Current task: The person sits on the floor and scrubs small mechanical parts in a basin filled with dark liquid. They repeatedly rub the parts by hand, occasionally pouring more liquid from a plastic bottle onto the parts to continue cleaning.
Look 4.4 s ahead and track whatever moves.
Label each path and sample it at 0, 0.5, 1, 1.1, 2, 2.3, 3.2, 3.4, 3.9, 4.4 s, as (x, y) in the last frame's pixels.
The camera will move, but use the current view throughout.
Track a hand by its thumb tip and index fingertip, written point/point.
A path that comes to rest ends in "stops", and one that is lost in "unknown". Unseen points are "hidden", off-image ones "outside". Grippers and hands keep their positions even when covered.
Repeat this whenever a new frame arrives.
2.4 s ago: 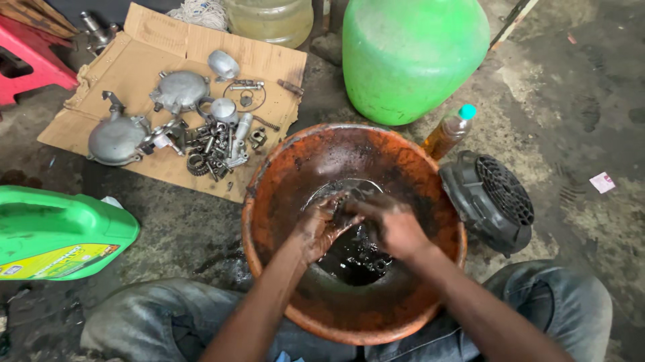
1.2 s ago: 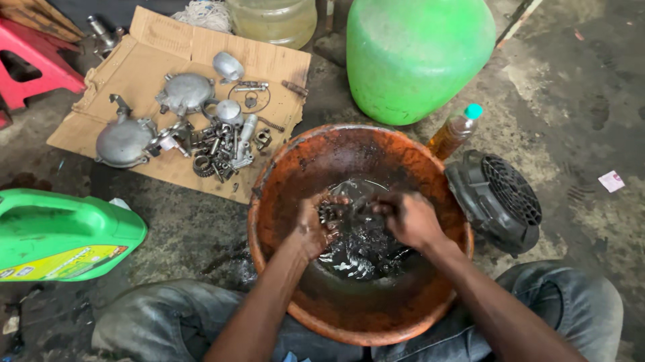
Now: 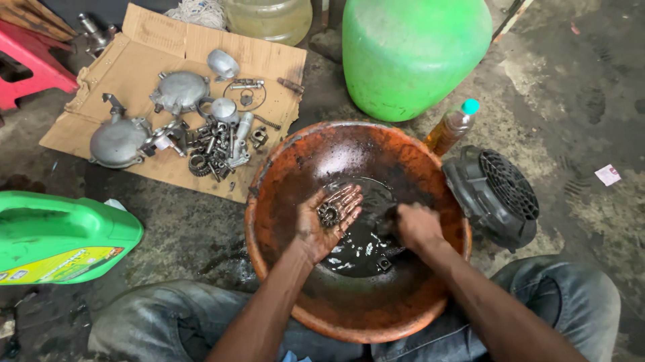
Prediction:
plastic bottle of amber liquid with teal cap: (450, 129) (450, 129) (450, 129) (450, 129) (452, 140) (476, 117) (430, 160) (429, 154) (422, 156) (429, 152)
small metal gear: (329, 214) (336, 220) (338, 219) (339, 218) (332, 214) (332, 216) (342, 217) (340, 218) (339, 212) (335, 205)
dark-handled cleaning brush: (388, 223) (352, 210) (357, 209) (359, 206) (390, 251) stops
left hand: (324, 193)/(350, 186) (335, 202)/(349, 197) (337, 200)/(350, 196) (339, 203)/(355, 197) (332, 202)/(338, 191) (328, 201)/(343, 191) (335, 206)/(345, 197) (335, 207)/(342, 202) (328, 201)/(339, 203) (318, 198)/(336, 200)
right hand: (396, 216)/(402, 210) (370, 213)/(351, 200) (362, 219)/(353, 201) (369, 212)/(363, 196) (468, 116)/(447, 121) (465, 128)/(483, 96) (396, 181)/(409, 151) (411, 168)/(421, 152) (415, 172)/(412, 145) (404, 181)/(412, 150)

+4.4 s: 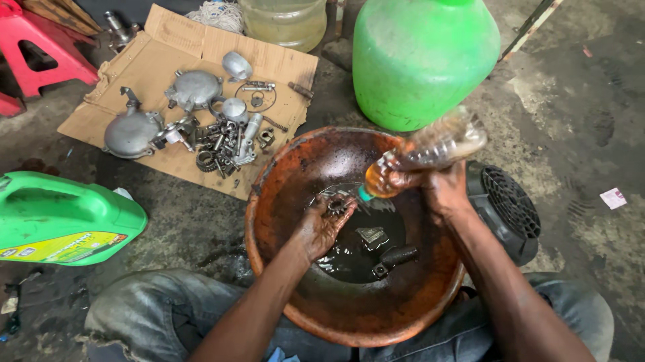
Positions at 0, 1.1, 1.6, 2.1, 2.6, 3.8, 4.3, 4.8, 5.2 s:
plastic bottle of amber liquid with teal cap: (425, 152) (419, 156) (425, 152) (418, 160) (418, 160) (432, 148) (453, 148) stops
small metal gear: (338, 204) (343, 210) (339, 208) (332, 216) (322, 213) (331, 211) (339, 189) (325, 185) (324, 205)
left hand: (322, 196)/(339, 199) (332, 200)/(335, 198) (331, 197)/(340, 197) (325, 197)/(338, 201) (320, 199)/(326, 208) (340, 199)/(339, 197) (338, 198)/(338, 188) (322, 190)/(323, 181) (323, 204)/(326, 200)
right hand: (404, 182)/(413, 154) (389, 179)/(413, 141) (404, 175)/(423, 140) (396, 182)/(410, 151) (392, 186)/(403, 154) (436, 134)/(424, 140) (474, 125)/(454, 124) (472, 141)/(454, 137) (378, 231)/(378, 225)

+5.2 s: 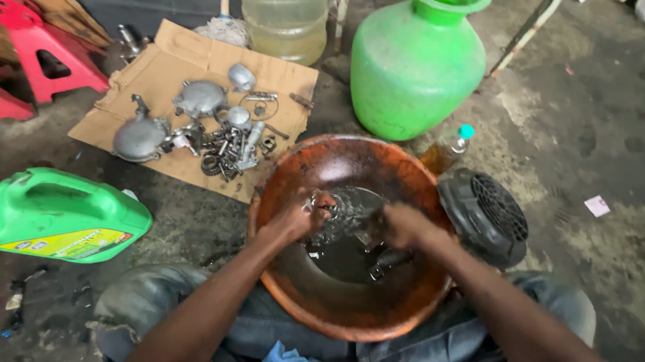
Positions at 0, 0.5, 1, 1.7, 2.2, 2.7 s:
small metal bushing: (377, 274) hidden hidden hidden (359, 211) (356, 207)
left hand: (324, 205)/(326, 201) (228, 137)/(225, 134) (259, 138)/(260, 137) (338, 229)/(337, 227) (351, 214)/(355, 208) (348, 209)/(351, 207)
right hand: (374, 231)/(375, 226) (371, 255)/(373, 246) (389, 268)/(385, 255) (380, 271)/(382, 261) (365, 215)/(363, 214) (361, 207)/(356, 208)

